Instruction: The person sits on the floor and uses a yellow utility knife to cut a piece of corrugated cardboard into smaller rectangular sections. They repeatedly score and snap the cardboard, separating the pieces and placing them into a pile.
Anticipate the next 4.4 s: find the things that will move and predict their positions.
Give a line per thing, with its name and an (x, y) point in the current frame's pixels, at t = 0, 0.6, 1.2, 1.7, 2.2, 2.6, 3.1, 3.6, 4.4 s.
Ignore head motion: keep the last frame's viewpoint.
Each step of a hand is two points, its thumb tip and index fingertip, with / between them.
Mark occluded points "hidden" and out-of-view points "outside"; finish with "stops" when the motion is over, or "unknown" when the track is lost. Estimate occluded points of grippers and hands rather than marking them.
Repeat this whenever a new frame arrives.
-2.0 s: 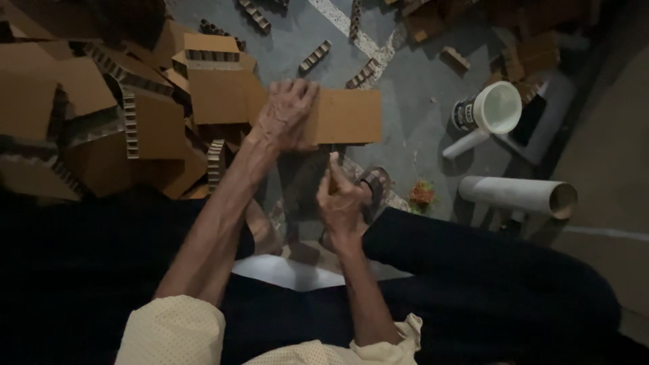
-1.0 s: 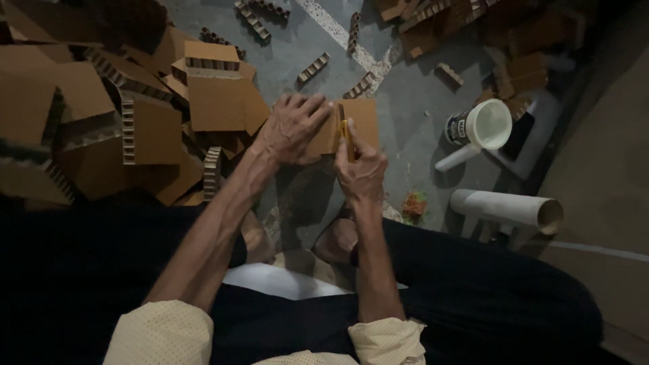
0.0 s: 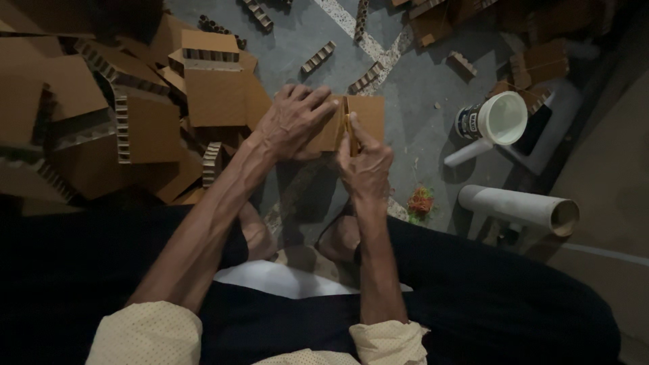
yellow utility knife: (350, 128) (351, 128) (350, 129) (351, 119) (350, 125) (351, 142) (350, 167) (350, 183) (349, 126)
left hand: (315, 157)/(332, 103) (320, 151)/(330, 112) (317, 157)/(331, 111) (321, 154)/(333, 109) (321, 147)/(331, 110) (323, 146)/(331, 111) (319, 153)/(326, 113) stops
right hand: (350, 137)/(354, 114) (349, 139)/(355, 115) (349, 137)/(353, 114) (349, 118)/(344, 109) (348, 131)/(348, 110) (350, 149)/(354, 125) (348, 174)/(350, 150) (351, 193)/(352, 170) (349, 135)/(356, 110)

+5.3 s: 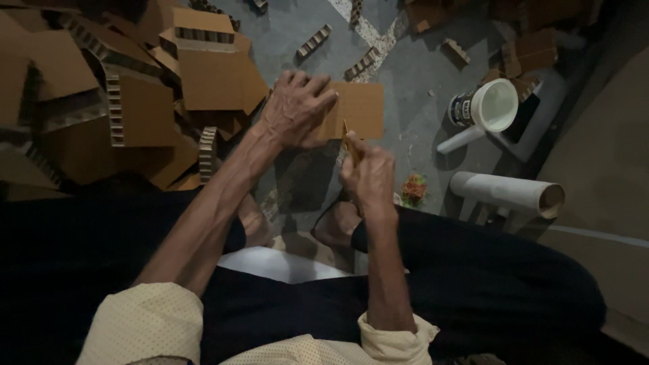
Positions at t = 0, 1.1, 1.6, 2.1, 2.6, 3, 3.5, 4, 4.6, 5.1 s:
yellow utility knife: (351, 147) (347, 183) (395, 193) (397, 181) (402, 164) (426, 185) (418, 170) (377, 164) (411, 158) (384, 169)
honeycomb cardboard piece: (333, 111) (329, 112) (372, 138) (354, 138) (358, 150) (355, 140) (210, 59) (184, 72) (157, 86) (157, 86)
honeycomb cardboard piece: hidden hidden hidden hidden hidden hidden hidden hidden (347, 93) (335, 126)
narrow honeycomb cardboard strip: hidden hidden hidden hidden hidden (424, 173) (443, 120) (390, 105) stops
left hand: (324, 141)/(329, 98) (321, 145)/(330, 99) (365, 160)/(364, 90) (376, 133)/(355, 123) (371, 150)/(370, 128) (363, 135)/(371, 116) (208, 44)/(205, 24) (191, 39)/outside (320, 136)/(322, 81) (320, 105)/(305, 82)
right hand: (353, 155)/(350, 135) (351, 186)/(360, 167) (425, 152)/(406, 148) (404, 146)/(393, 151) (381, 143)/(388, 143) (440, 148)/(424, 154) (428, 142)/(430, 127) (370, 154)/(367, 147) (384, 145)/(404, 137) (382, 136)/(379, 145)

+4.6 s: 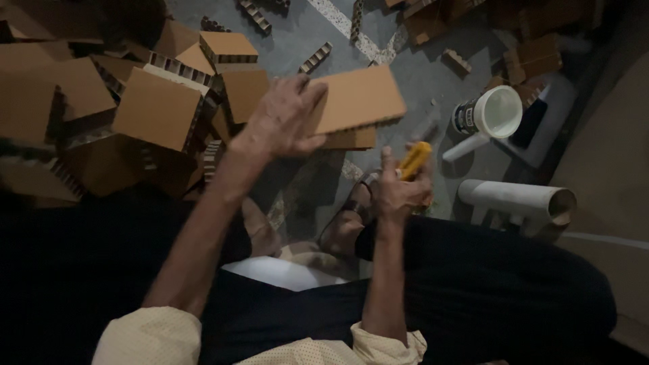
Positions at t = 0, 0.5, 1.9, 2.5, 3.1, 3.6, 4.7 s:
yellow utility knife: (411, 164) (386, 175) (337, 124) (335, 119) (334, 169) (334, 186) (339, 128)
honeycomb cardboard piece: (345, 101) (334, 134) (327, 124) (326, 125) (327, 123) (324, 121) (322, 126)
left hand: (320, 145)/(320, 90) (318, 114)/(304, 92) (312, 157)/(313, 93) (308, 150)/(313, 93) (310, 156)/(313, 93) (311, 155)/(334, 105) (313, 156)/(324, 113)
right hand: (382, 151)/(404, 143) (382, 142)/(380, 152) (339, 134)/(346, 112) (340, 124)/(338, 111) (332, 178)/(334, 157) (334, 188)/(342, 164) (339, 137)/(346, 116)

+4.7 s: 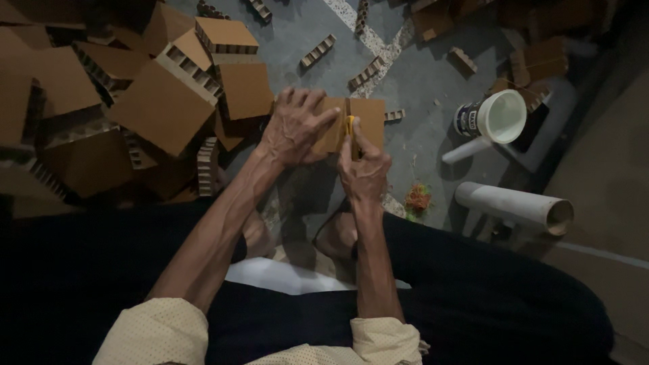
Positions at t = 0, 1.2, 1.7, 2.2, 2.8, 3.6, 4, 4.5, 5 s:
yellow utility knife: (350, 129) (351, 119) (352, 144) (351, 164) (352, 190) (351, 121) (351, 161) (347, 171) (402, 201)
honeycomb cardboard piece: (332, 125) (334, 124) (332, 124) (332, 125) (333, 124) (332, 126) (333, 125) (333, 125) (355, 133)
left hand: (320, 154)/(334, 112) (324, 151)/(336, 111) (323, 155)/(334, 108) (322, 156)/(335, 110) (322, 136)/(335, 109) (323, 155)/(332, 114) (320, 155)/(332, 114) (320, 153)/(333, 115) (340, 168)/(351, 101)
right hand: (349, 139)/(358, 117) (356, 127)/(353, 108) (353, 154)/(352, 132) (352, 175)/(352, 151) (355, 195)/(358, 174) (356, 131)/(356, 114) (354, 166)/(352, 150) (342, 178)/(347, 157) (397, 175)/(398, 179)

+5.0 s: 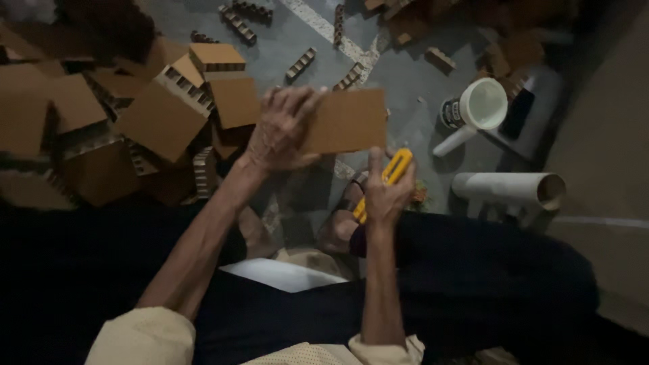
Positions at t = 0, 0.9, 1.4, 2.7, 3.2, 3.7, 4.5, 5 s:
yellow utility knife: (383, 182) (370, 156) (374, 159) (411, 168) (408, 214) hidden hidden hidden
honeycomb cardboard piece: (330, 122) (331, 141) (326, 152) (310, 117) (12, 20) (24, 39) stops
narrow honeycomb cardboard strip: hidden hidden (356, 133) (403, 157) hidden hidden hidden hidden
left hand: (322, 159)/(319, 91) (338, 134)/(337, 132) (342, 142)/(340, 125) (313, 147)/(306, 53) (64, 36)/outside (58, 67)/outside (131, 50)/outside (168, 71)/(102, 18)
right hand: (375, 157)/(377, 162) (346, 138)/(355, 134) (358, 138)/(353, 137) (402, 148)/(400, 160) (404, 126)/(409, 105) (385, 131)/(392, 113) (397, 106)/(406, 87) (382, 63)/(390, 40)

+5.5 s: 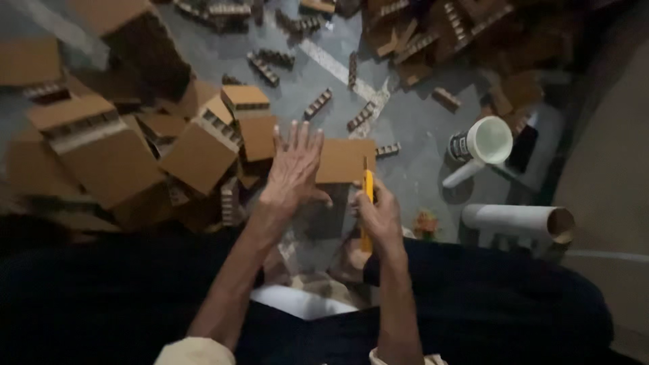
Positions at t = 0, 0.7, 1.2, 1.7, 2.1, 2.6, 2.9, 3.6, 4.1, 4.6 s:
yellow utility knife: (368, 198) (336, 187) (335, 186) (334, 183) (334, 183) (333, 184) (331, 180) (326, 170) (322, 162) (330, 229)
left hand: (330, 200)/(320, 127) (315, 213)/(311, 164) (315, 210)/(311, 166) (310, 206)/(312, 166) (313, 209)/(312, 166) (311, 213)/(311, 167) (306, 188)/(307, 163) (265, 97)/(253, 47) (304, 188)/(298, 137) (309, 210)/(306, 162)
right hand: (361, 191)/(361, 178) (336, 193)/(341, 173) (340, 190)/(337, 174) (338, 187)/(338, 169) (337, 186)/(336, 170) (337, 189)/(336, 173) (334, 190)/(336, 180) (322, 169)/(327, 164) (322, 163)/(319, 152) (331, 238)/(334, 218)

